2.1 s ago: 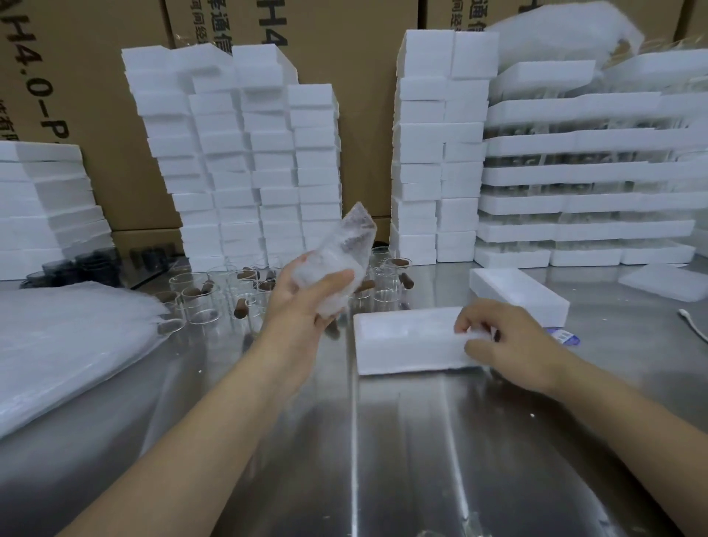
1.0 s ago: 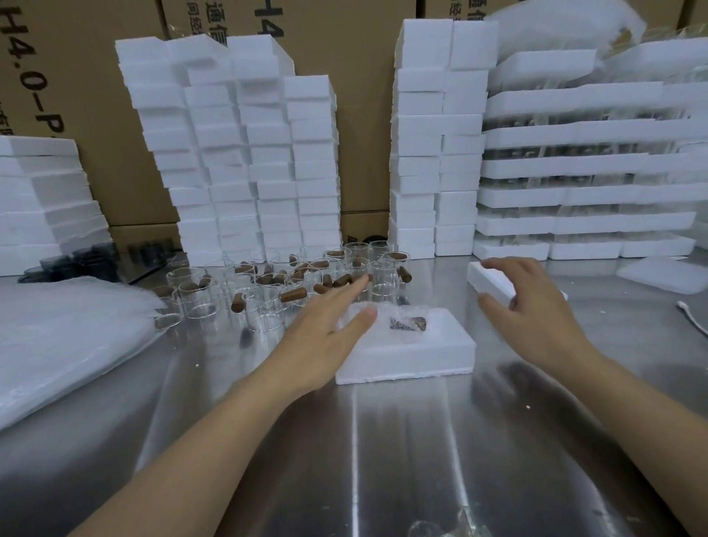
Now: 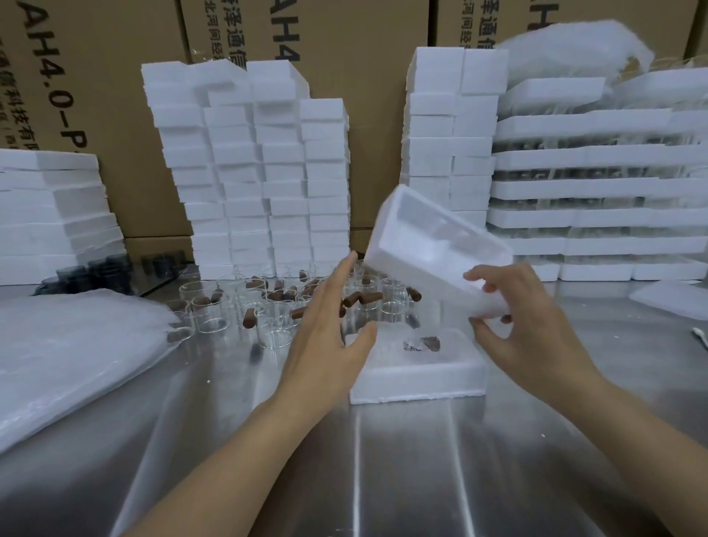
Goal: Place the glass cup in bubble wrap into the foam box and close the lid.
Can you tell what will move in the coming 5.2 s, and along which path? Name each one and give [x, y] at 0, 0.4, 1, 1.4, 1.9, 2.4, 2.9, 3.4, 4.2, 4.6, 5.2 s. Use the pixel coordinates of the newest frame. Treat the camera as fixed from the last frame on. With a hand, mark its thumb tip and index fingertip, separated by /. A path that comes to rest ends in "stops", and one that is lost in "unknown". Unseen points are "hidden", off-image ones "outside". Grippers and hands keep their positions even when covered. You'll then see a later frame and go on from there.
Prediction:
white foam box base: [417, 370] [417, 370] [417, 370] [417, 370] [417, 370] [418, 377] [419, 374] [419, 359] [406, 354] [456, 333] [515, 303]
white foam box lid: [438, 250] [412, 275] [411, 282] [418, 321] [418, 337] [418, 329] [421, 319] [419, 297] [400, 287] [462, 282] [526, 258]
left hand: [378, 318]/[354, 253] [382, 309]/[329, 235] [344, 279]/[334, 253] [349, 298]/[356, 285] [356, 318]/[362, 308] [352, 319]/[352, 342] [391, 356]/[361, 302] [380, 385]/[376, 305] [370, 382]/[366, 307] [365, 276]/[366, 240] [406, 256]/[386, 267]
right hand: [474, 324]/[470, 277] [471, 322]/[454, 275] [483, 283]/[489, 249] [481, 300]/[471, 313] [475, 318]/[471, 334] [474, 322]/[460, 308] [475, 320]/[455, 299] [461, 331]/[448, 302] [464, 386]/[446, 313] [516, 373]/[505, 310] [543, 317]/[575, 287]

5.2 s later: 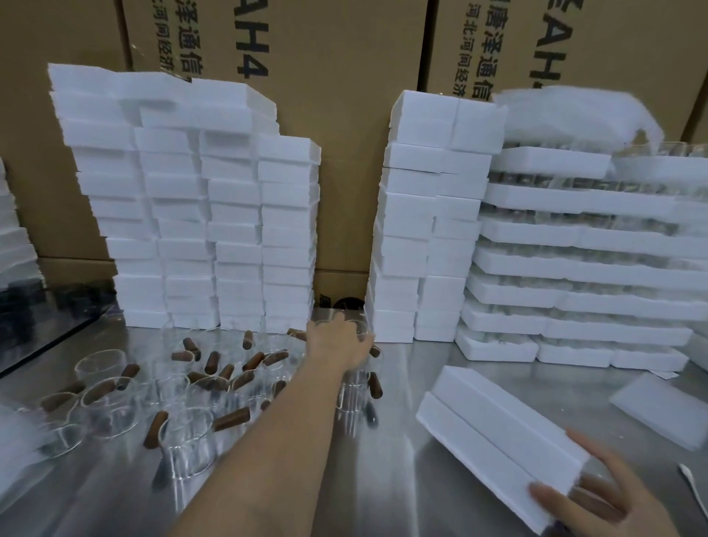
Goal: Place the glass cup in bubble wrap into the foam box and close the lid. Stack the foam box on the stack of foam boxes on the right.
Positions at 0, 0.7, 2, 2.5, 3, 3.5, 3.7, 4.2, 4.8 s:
white foam box base: [492, 461] [481, 416] hidden hidden hidden hidden [348, 326] stops
white foam box lid: [513, 430] [505, 383] hidden hidden hidden hidden [351, 301] stops
left hand: [371, 330]/[349, 334] [377, 349]/[363, 342] unknown
right hand: [524, 474]/[562, 429] [501, 452]/[557, 399] unknown

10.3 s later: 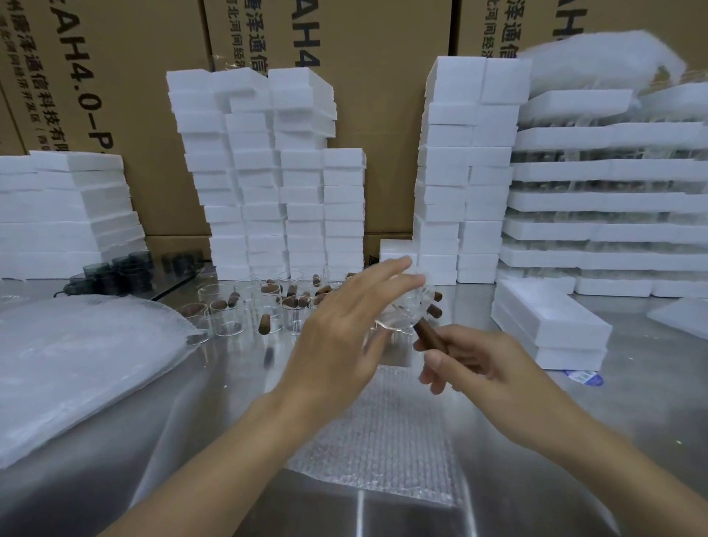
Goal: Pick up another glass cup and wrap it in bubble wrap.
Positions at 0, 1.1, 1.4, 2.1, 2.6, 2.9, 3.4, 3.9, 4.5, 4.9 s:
glass cup with wooden handle: [403, 307] [408, 259] [412, 256] [412, 250] [409, 253] [407, 260] [404, 256] [395, 268] [413, 297] [421, 300]
left hand: [387, 322]/[410, 269] [423, 312]/[442, 307] [421, 307]/[437, 300] [422, 307]/[435, 291] [420, 300]/[435, 288] [423, 306]/[440, 297] [420, 301]/[434, 290] [425, 307]/[440, 297] [407, 324]/[391, 261] [418, 327]/[398, 271]
right hand: [428, 351]/[416, 352] [427, 326]/[400, 334] [430, 320]/[390, 327] [432, 307]/[393, 325] [429, 311]/[391, 324] [403, 342]/[381, 371] [369, 419]/[371, 422] [440, 306]/[402, 320] [474, 294]/[460, 313] [440, 332]/[451, 268]

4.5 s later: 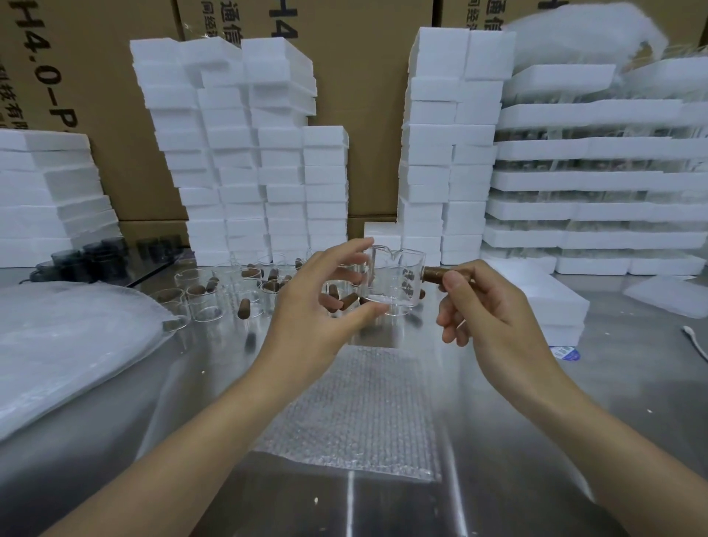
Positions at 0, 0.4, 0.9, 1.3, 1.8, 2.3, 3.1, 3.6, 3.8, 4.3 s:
clear bubble wrap bag: [354, 412] [354, 412] [354, 412] [354, 412] [354, 412] [354, 412] [354, 412] [340, 410] [332, 401] [349, 386]
glass cup with wooden handle: [394, 277] [402, 279] [403, 296] [404, 295] [405, 297] [400, 286] [388, 279] [450, 269] [447, 274] [410, 287]
left hand: [386, 302]/[369, 238] [397, 305]/[376, 249] [402, 327]/[398, 254] [402, 323]/[383, 265] [396, 329]/[390, 253] [400, 325]/[381, 262] [395, 310]/[380, 257] [437, 393]/[396, 386] [409, 376]/[384, 387] [394, 329]/[384, 341]
right hand: [453, 271]/[439, 290] [417, 308]/[430, 244] [409, 327]/[420, 265] [409, 331]/[418, 267] [414, 328]/[420, 269] [412, 322]/[420, 262] [425, 301]/[402, 310] [453, 298]/[443, 302] [450, 299]/[440, 305] [430, 310]/[417, 322]

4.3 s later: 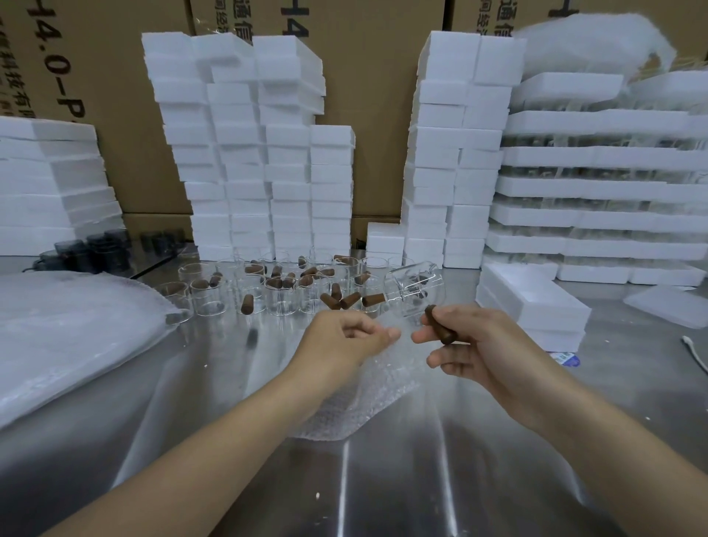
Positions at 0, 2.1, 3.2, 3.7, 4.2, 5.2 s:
clear bubble wrap bag: [356, 382] [449, 318] [453, 329] [451, 329] [448, 325] [428, 313]
glass cup with wooden handle: [415, 288] [402, 284] [392, 298] [393, 300] [390, 298] [385, 302]
left hand: [398, 329]/[387, 340] [385, 283]/[378, 268] [391, 294]/[380, 265] [394, 295]/[390, 269] [396, 300]/[389, 280] [399, 292]/[397, 290]

